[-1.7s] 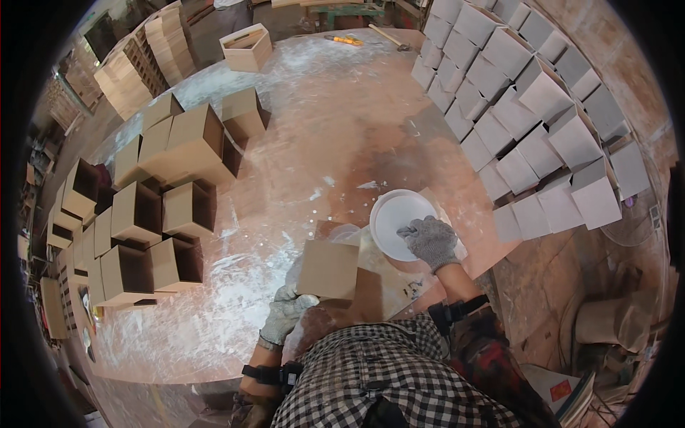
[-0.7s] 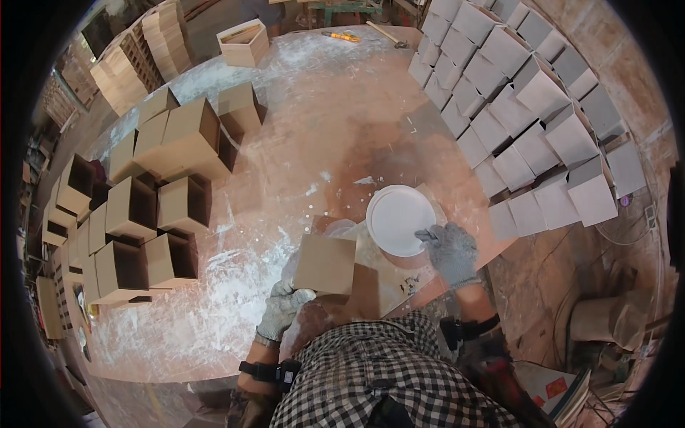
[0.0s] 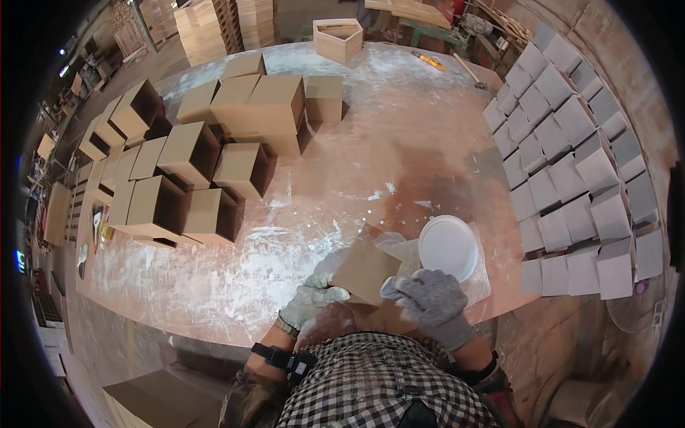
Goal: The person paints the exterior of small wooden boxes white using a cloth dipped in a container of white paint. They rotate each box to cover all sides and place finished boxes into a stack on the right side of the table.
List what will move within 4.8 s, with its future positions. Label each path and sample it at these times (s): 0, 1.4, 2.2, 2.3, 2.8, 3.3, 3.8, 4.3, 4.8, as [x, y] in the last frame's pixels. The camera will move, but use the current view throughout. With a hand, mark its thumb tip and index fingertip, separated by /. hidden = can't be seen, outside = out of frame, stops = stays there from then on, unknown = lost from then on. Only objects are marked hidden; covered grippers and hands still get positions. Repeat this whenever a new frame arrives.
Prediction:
small wooden box: [364, 274] [358, 273] [362, 275] [354, 276] [353, 258] [357, 268] [366, 270] stops
paint-soaked cloth: [392, 288] [372, 270] [364, 233] [355, 254] [341, 277] [364, 267] [366, 237] [385, 233] [391, 298]
left hand: [343, 294]/[347, 287] [353, 290]/[358, 281] [351, 293]/[356, 282] [352, 291]/[356, 279] [349, 294]/[351, 280] [349, 288]/[353, 287] [354, 284]/[356, 283] [355, 287]/[356, 287] [354, 292]/[356, 280]
right hand: [406, 296]/[405, 283] [379, 269]/[384, 263] [363, 268]/[366, 250] [355, 272]/[358, 255] [346, 284]/[348, 271] [370, 276]/[370, 265] [368, 249]/[374, 239] [388, 245]/[388, 237] [385, 307]/[384, 296]

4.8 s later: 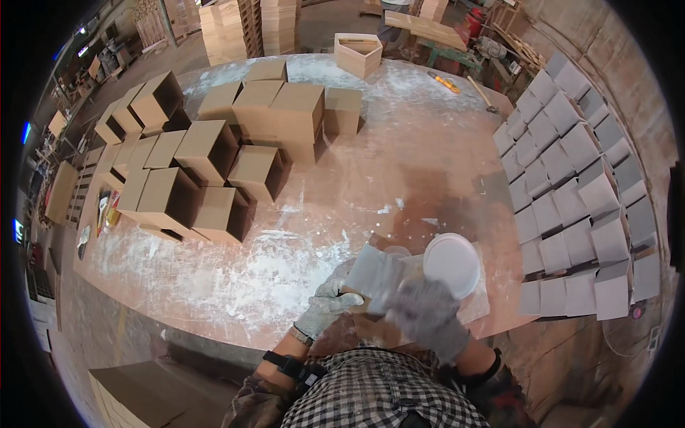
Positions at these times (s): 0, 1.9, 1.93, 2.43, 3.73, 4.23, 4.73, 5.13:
paint-soaked cloth: [396, 307] [358, 300] [360, 296] [357, 274] [381, 259] [380, 277] [347, 324] [330, 304]
left hand: [358, 300]/[361, 290] [353, 306]/[355, 302] [353, 306]/[357, 303] [357, 311]/[359, 289] [362, 313]/[366, 300] [358, 313]/[360, 297] [362, 318]/[363, 297] [355, 318]/[357, 303]
right hand: [389, 315]/[389, 305] [372, 301]/[370, 288] [372, 301]/[370, 288] [366, 302]/[358, 286] [389, 272]/[391, 259] [389, 290]/[394, 277] [358, 336]/[349, 324] [333, 317]/[328, 304]

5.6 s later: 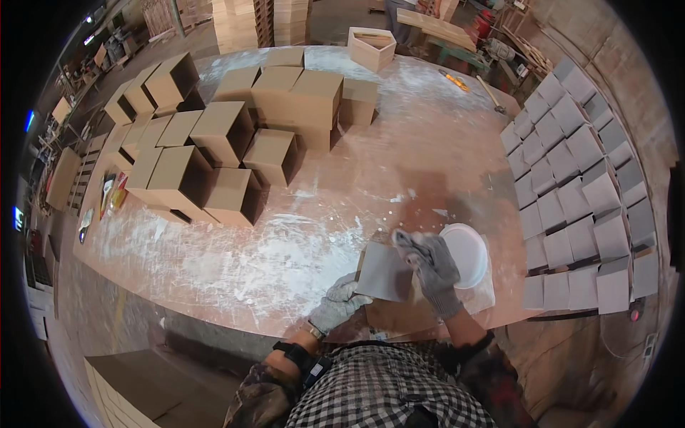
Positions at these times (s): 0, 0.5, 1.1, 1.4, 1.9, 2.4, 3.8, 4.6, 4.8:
small wooden box: [384, 273] [385, 272] [389, 260] [397, 267] [395, 256] [390, 256] [385, 256] [386, 258] [391, 250]
paint-soaked cloth: [402, 241] [368, 334] [438, 279] [433, 274] [409, 270] [412, 246] [398, 252] [388, 225] [376, 275]
left hand: [370, 302]/[370, 282] [369, 300]/[372, 280] [378, 279]/[382, 270] [388, 262]/[392, 257] [389, 293]/[396, 263] [391, 286]/[389, 258] [387, 286]/[385, 265] [390, 281]/[391, 264] [384, 285]/[388, 264]
right hand: [413, 251]/[420, 237] [381, 342]/[373, 329] [446, 292]/[446, 276] [440, 287]/[442, 276] [414, 282]/[414, 270] [413, 257]/[412, 253] [395, 262]/[402, 255] [390, 237]/[394, 231] [381, 283]/[383, 271]

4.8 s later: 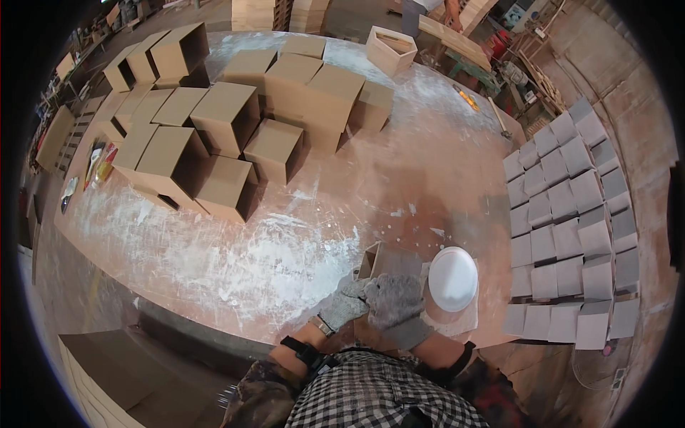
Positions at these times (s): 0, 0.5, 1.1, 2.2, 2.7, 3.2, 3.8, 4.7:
small wooden box: [389, 265] [392, 268] [392, 274] [379, 287] [380, 286] [380, 285] [381, 287] [398, 288]
paint-soaked cloth: [370, 289] [379, 306] [441, 311] [398, 295] [397, 298] [410, 275] [416, 277] [390, 334]
left hand: [377, 300]/[383, 279] [382, 299]/[386, 284] [373, 305]/[379, 291] [368, 314]/[370, 301] [373, 317]/[377, 305] [369, 321]/[377, 312] [367, 320]/[373, 312] [384, 325]/[388, 317]
right hand: [375, 298]/[378, 286] [376, 310]/[377, 308] [453, 316]/[443, 305] [399, 300]/[409, 297] [395, 294]/[403, 293] [407, 283]/[418, 275] [413, 286]/[422, 284] [389, 344]/[398, 338]

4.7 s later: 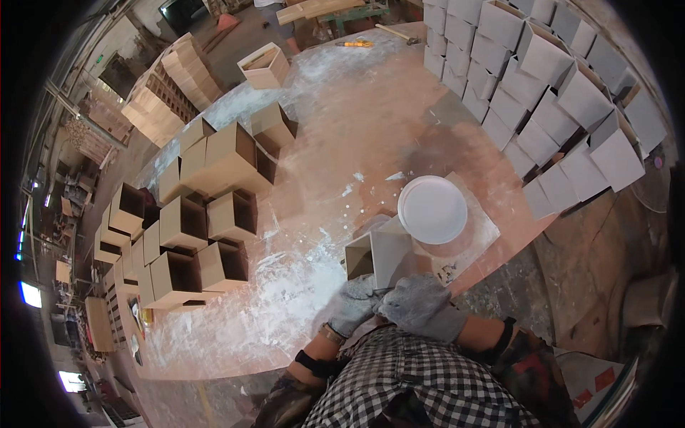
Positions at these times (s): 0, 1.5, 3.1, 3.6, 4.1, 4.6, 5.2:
small wooden box: [379, 255] [376, 253] [374, 254] [372, 255] [369, 259] [352, 248] [325, 264]
paint-soaked cloth: [384, 302] [396, 220] [418, 264] [393, 267] [363, 227] [419, 240] [417, 243]
left hand: [387, 294]/[390, 283] [382, 284]/[383, 276] [389, 283]/[384, 275] [387, 284]/[383, 277] [388, 285]/[385, 272] [371, 283]/[362, 275] [347, 314]/[344, 298]
right hand: [388, 312]/[397, 301] [393, 221]/[397, 218] [412, 272]/[413, 267] [394, 269]/[395, 264] [365, 237]/[358, 231] [425, 249]/[423, 243] [421, 245]/[419, 237]

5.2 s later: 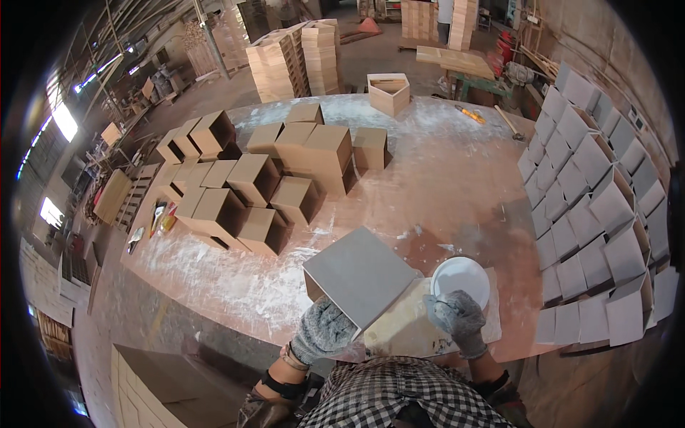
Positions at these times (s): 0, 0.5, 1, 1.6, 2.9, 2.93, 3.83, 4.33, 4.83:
small wooden box: [359, 280] [373, 285] [366, 285] [390, 314] [392, 304] stops
paint-soaked cloth: [435, 307] [442, 274] [446, 268] [441, 302] [416, 287] [414, 287] [416, 330] [415, 330] [411, 326]
left hand: [349, 328]/[356, 315] [359, 335]/[373, 321] [357, 335]/[364, 318] [384, 294]/[388, 294] [388, 333]/[394, 321] [389, 333]/[394, 321] [399, 334]/[399, 326] [403, 336]/[402, 328] [398, 336]/[395, 324]
right hand: [437, 310]/[439, 304] [446, 284]/[449, 278] [450, 276]/[452, 265] [443, 309]/[446, 298] [404, 293]/[419, 292] [401, 293]/[416, 291] [417, 339]/[414, 331] [418, 338]/[415, 331] [413, 327]/[409, 323]

